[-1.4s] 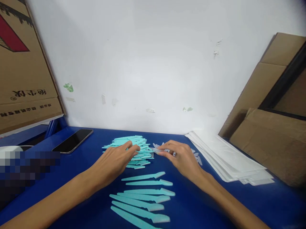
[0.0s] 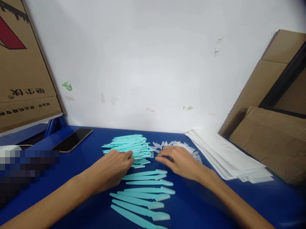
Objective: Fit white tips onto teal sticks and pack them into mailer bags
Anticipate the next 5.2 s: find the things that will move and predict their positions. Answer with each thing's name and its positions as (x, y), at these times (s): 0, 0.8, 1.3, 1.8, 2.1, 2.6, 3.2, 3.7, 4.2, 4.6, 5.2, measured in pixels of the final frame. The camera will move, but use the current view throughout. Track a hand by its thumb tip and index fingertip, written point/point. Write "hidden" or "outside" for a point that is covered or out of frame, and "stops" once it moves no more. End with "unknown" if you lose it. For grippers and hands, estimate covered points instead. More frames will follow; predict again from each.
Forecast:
teal stick: hidden (136, 155) (142, 150) (143, 150) (145, 157) (147, 169) (142, 175) stops
translucent white tip: hidden (164, 149) (156, 150) (155, 150) (154, 157) (157, 166) (157, 173) hidden hidden hidden hidden
left hand: (124, 164)/(126, 169) (121, 165)/(126, 169) (128, 153)/(135, 154) (132, 152)/(137, 154) (140, 157)/(142, 159) (144, 169)/(145, 172) (129, 162)/(131, 157) (127, 159)/(127, 158) (128, 158)/(128, 158) (129, 156)/(127, 158) (132, 151)/(131, 155)
right hand: (158, 158)/(157, 161) (167, 150)/(167, 152) (160, 150)/(157, 147) (160, 152)/(154, 149) (156, 159)/(150, 156) (159, 167)/(156, 167) (155, 167)/(156, 169) (166, 149)/(165, 152) (162, 155)/(158, 152) (162, 155)/(159, 152) (161, 155)/(163, 155)

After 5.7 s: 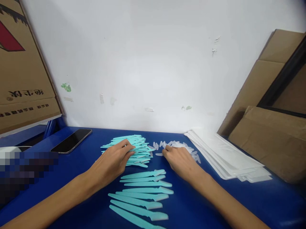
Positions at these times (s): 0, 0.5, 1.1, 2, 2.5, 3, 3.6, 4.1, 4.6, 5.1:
teal stick: (137, 151) (139, 151) (138, 153) (143, 158) (145, 158) (149, 169) stops
teal stick: hidden hidden hidden hidden hidden hidden (140, 152) (142, 152) (143, 151) (144, 157)
translucent white tip: hidden hidden (160, 159) (152, 157) (159, 156) (165, 167) stops
translucent white tip: hidden hidden hidden hidden hidden hidden (166, 151) (155, 151) (153, 151) (150, 158)
left hand: (133, 150)/(135, 153) (133, 151)/(135, 150) (134, 153)/(135, 155) (140, 159)/(141, 160) (141, 156)/(142, 156) (134, 153)/(136, 156) (132, 154)/(137, 153) (138, 156)/(140, 153) (137, 155)/(140, 152) (140, 161)/(147, 155)
right hand: (171, 155)/(168, 158) (165, 154)/(162, 149) (165, 159)/(167, 162) (154, 158)/(149, 158) (159, 155)/(155, 158) (164, 152)/(164, 154) (169, 151)/(170, 153) (160, 154)/(160, 157) (157, 152)/(155, 152) (149, 162)/(148, 159)

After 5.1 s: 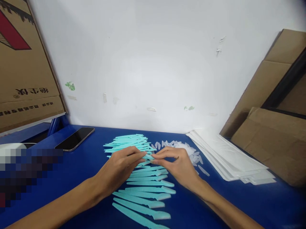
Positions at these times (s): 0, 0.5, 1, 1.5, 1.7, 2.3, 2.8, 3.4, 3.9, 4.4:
teal stick: (147, 156) (148, 155) (153, 166) (146, 177) (150, 176) stops
teal stick: hidden hidden hidden hidden hidden hidden (138, 151) (140, 152) (142, 149) (145, 159)
translucent white tip: (154, 157) (160, 153) (167, 165) (166, 168) stops
translucent white tip: hidden hidden hidden hidden hidden hidden hidden (161, 149) (156, 150) (155, 158)
left hand: (143, 160)/(150, 154) (142, 166)/(151, 151) (137, 164)/(142, 145) (135, 160)/(141, 143) (134, 157)/(140, 141) (134, 156)/(137, 153) (135, 157)/(135, 158) (134, 155)/(133, 160) (135, 149)/(136, 152) (140, 159)/(144, 161)
right hand: (152, 161)/(151, 158) (158, 154)/(156, 154) (163, 163)/(163, 162) (155, 177)/(152, 175) (156, 165)/(154, 167) (159, 158)/(153, 150) (159, 159)/(154, 148) (167, 152)/(158, 145) (159, 151)/(155, 150) (154, 160)/(150, 158)

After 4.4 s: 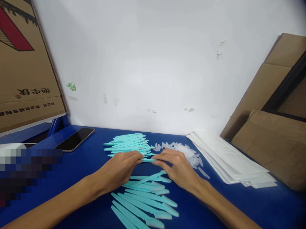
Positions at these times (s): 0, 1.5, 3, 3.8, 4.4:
teal stick: (145, 160) (146, 173) stops
teal stick: hidden (141, 155) (145, 165) (142, 170) (142, 170)
translucent white tip: (155, 160) (161, 168) stops
translucent white tip: hidden (168, 148) (155, 164) stops
left hand: (140, 161)/(144, 163) (134, 157)/(134, 160) (140, 162)/(140, 167) (127, 158)/(127, 160) (128, 158)/(128, 159)
right hand: (154, 162)/(150, 160) (172, 148)/(169, 150) (155, 165)/(152, 167) (173, 151)/(172, 152) (173, 153)/(173, 154)

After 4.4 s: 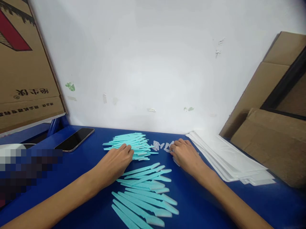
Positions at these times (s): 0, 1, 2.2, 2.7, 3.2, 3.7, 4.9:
teal stick: hidden (139, 154) (145, 155) (148, 160) (143, 162) stops
translucent white tip: (170, 149) (157, 154) (155, 154) (154, 159) (155, 161) stops
translucent white tip: hidden hidden hidden hidden hidden (178, 154) (164, 150)
left hand: (128, 157)/(127, 158) (126, 156)/(129, 159) (139, 156)/(143, 156) (143, 163)/(146, 164) (130, 158)/(131, 159) (128, 157)/(129, 159) (137, 156)/(140, 158)
right hand: (172, 151)/(172, 153) (159, 156)/(155, 154) (156, 156)/(153, 155) (153, 161)/(149, 161) (160, 159)/(153, 162) (172, 159)/(175, 158) (165, 149)/(163, 151)

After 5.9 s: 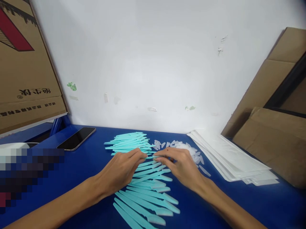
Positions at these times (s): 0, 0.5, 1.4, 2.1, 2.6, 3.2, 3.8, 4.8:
bunch of capped teal sticks: (146, 198) (146, 198) (154, 193) (151, 187) (151, 187) (150, 185) (145, 184) (145, 184)
left hand: (143, 160)/(147, 159) (141, 161)/(142, 163) outside/(161, 172) (158, 202)/(152, 167) (158, 201)/(152, 170) (156, 190)/(153, 161) (132, 157)/(134, 160) (130, 154)/(133, 158)
right hand: (158, 157)/(153, 158) (156, 159)/(152, 159) (156, 160)/(153, 165) (152, 158)/(150, 169) (166, 144)/(154, 152) (170, 141)/(166, 142) (167, 152)/(161, 145) (162, 151)/(160, 151)

